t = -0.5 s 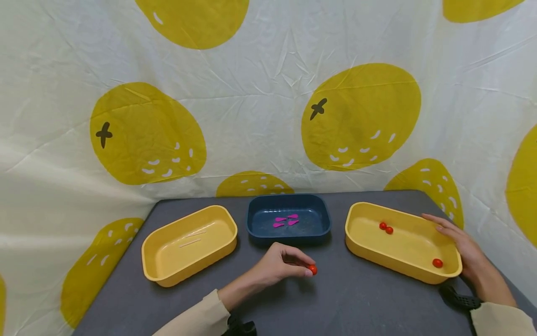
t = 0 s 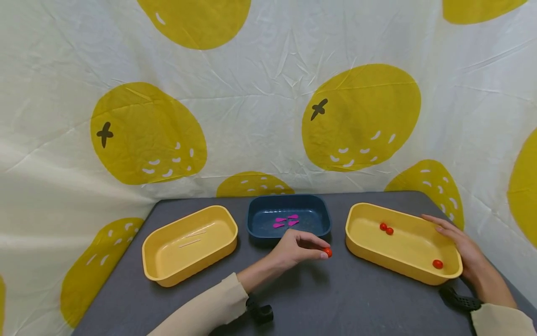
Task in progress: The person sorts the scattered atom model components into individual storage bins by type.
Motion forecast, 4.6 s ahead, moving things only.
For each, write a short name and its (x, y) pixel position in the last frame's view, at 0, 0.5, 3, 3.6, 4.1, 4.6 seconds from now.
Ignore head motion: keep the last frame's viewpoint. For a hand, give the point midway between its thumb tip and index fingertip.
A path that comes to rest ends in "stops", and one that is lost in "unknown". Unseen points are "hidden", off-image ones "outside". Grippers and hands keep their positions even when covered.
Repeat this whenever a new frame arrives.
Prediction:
small red atom ball: (328, 252) (341, 241) (399, 227) (400, 234) (397, 237) (391, 243)
left hand: (334, 252) (347, 241) (408, 227) (408, 234) (404, 239) (400, 243)

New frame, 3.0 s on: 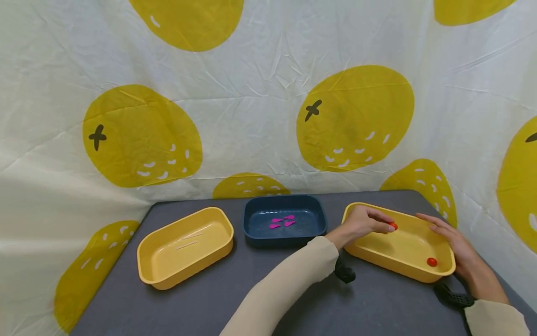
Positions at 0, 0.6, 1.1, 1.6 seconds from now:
small red atom ball: (394, 226) (394, 233) (391, 236) (386, 242)
left hand: (402, 226) (403, 233) (398, 238) (394, 242)

